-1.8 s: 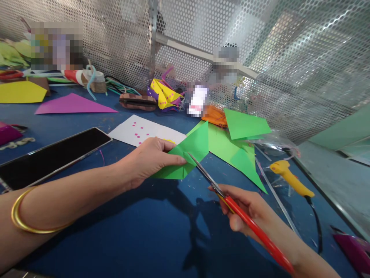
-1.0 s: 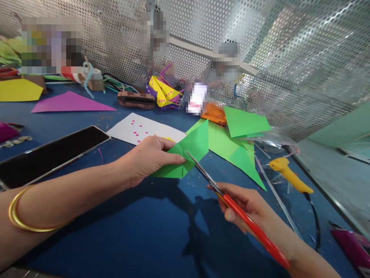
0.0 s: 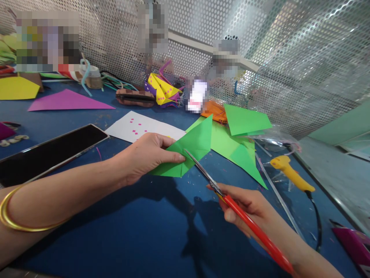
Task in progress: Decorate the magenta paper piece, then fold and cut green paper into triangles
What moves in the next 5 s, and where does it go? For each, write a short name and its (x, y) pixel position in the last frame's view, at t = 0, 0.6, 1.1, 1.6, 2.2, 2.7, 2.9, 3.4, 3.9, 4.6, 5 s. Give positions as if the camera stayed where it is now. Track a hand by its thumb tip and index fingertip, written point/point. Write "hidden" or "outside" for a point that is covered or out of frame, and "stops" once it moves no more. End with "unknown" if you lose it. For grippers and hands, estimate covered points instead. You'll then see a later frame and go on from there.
red and yellow scissors: (231, 202) (230, 202) (230, 201) (230, 203) (229, 203) (229, 203) (229, 202) (230, 201) (230, 202) (245, 197) (240, 181)
left hand: (188, 161)/(189, 158) (188, 159)/(189, 156) (188, 155)/(191, 150) (187, 157)/(192, 151) (185, 158)/(190, 154) (185, 158)/(191, 153) (186, 158)/(191, 153) (186, 159)/(190, 155) (188, 159)/(190, 156) (184, 152)/(185, 147) (187, 159)/(188, 153)
right hand: (219, 211)/(214, 210) (220, 210)/(209, 207) (223, 214)/(202, 192) (219, 212)/(206, 207) (219, 214)/(210, 212) (219, 214)/(213, 211) (221, 213)/(210, 211) (223, 213)/(210, 209) (224, 214)/(204, 202) (237, 213)/(221, 184) (240, 186)/(238, 175)

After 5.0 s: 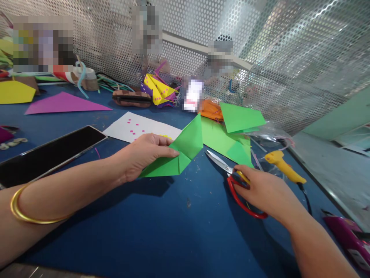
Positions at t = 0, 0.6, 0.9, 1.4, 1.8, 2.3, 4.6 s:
folded green paper triangle: (181, 151) (193, 190) (188, 195) (190, 204) (190, 203) (190, 204) (197, 200)
left hand: (184, 156)/(184, 151) (197, 193)/(199, 184) (191, 196)/(194, 188) (189, 196)/(190, 200) (190, 196)/(192, 200) (192, 193)/(190, 200) (183, 220)/(182, 221)
right hand: (236, 181)/(234, 171) (208, 203)/(201, 197) (205, 204)/(199, 200) (203, 203)/(199, 204) (204, 196)/(201, 201) (205, 196)/(207, 204) (213, 221)/(202, 205)

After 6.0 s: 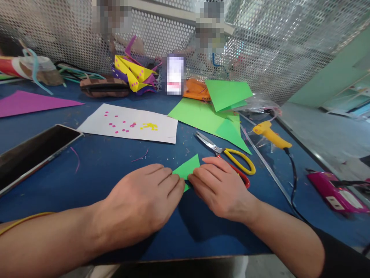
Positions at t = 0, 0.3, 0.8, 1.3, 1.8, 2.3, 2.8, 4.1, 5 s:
folded green paper triangle: (184, 173) (188, 170) (188, 172) (195, 187) (194, 186) (194, 187) (194, 189) (191, 181) (192, 180)
left hand: (177, 189)/(182, 187) (178, 177)/(183, 174) (175, 191)/(184, 185) (185, 182)/(182, 182) (183, 180)/(179, 185) (180, 174)/(178, 180) (179, 172)/(179, 178) (178, 173)/(175, 173) (167, 173)/(175, 181)
right hand: (193, 183)/(191, 182) (197, 191)/(198, 190) (193, 200)/(191, 197) (188, 186)/(189, 189) (187, 183)/(187, 184) (189, 180)/(190, 185) (190, 180)/(194, 186) (197, 192)/(185, 185) (197, 196)/(186, 185)

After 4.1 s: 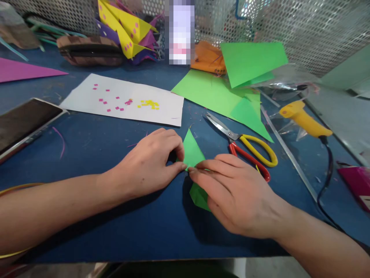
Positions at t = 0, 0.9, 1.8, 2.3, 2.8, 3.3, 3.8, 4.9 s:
left hand: (183, 162)/(179, 161) (169, 163)/(178, 172) (186, 162)/(173, 159) (179, 159)/(185, 164) (171, 204)/(187, 183) (174, 193)/(188, 175) (173, 194)/(184, 189) (183, 166)/(181, 161)
right hand: (207, 188)/(192, 177) (207, 192)/(192, 177) (208, 192)/(191, 177) (211, 190)/(192, 175) (211, 188)/(192, 178) (209, 189)/(194, 180) (211, 189)/(196, 181) (286, 117)/(301, 117)

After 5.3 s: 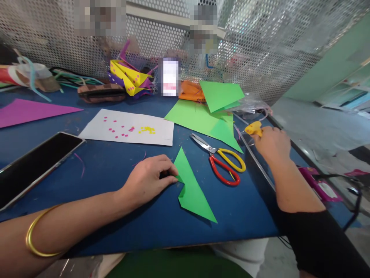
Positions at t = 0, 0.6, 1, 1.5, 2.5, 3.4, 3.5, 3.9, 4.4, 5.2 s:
yellow hot glue gun: (258, 130) (245, 146) (213, 177) (212, 184) (211, 184) (212, 185) (213, 184) (214, 181) (214, 176) (214, 174)
left hand: (174, 177)/(176, 178) (174, 174)/(177, 181) (173, 176)/(178, 180) (171, 176)/(178, 180) (172, 177)/(178, 180) (176, 176)/(178, 179) (175, 175)/(178, 179) (173, 173)/(172, 179) (176, 175)/(176, 179) (170, 192)/(180, 186)
right hand: (254, 135)/(262, 133) (237, 156)/(231, 153) (210, 186)/(213, 186) (208, 191)/(212, 193) (209, 189)/(213, 194) (209, 190)/(214, 196) (209, 189)/(213, 194) (209, 188)/(215, 193) (210, 187)/(213, 188) (211, 184)/(215, 186)

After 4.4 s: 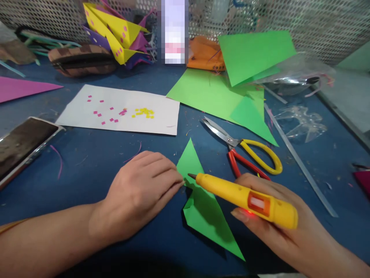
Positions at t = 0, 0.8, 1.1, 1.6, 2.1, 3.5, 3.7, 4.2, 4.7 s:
folded green paper triangle: (201, 201) (201, 199) (199, 195) (201, 198) (200, 198) (195, 186) (195, 185) (194, 183) (194, 182)
yellow hot glue gun: (245, 198) (247, 197) (286, 177) (319, 115) (345, 122) stops
left hand: (179, 180)/(180, 184) (170, 209)/(185, 193) (168, 210)/(182, 197) (168, 206)/(184, 197) (171, 207)/(183, 198) (173, 195)/(175, 195) (174, 195)/(178, 191) (176, 199)/(182, 195) (176, 197)/(183, 193)
right hand: (233, 207)/(235, 204) (234, 201)/(240, 203) (259, 182)/(249, 173) (300, 125)/(311, 120) (320, 122)/(336, 106) (199, 212)/(189, 193) stops

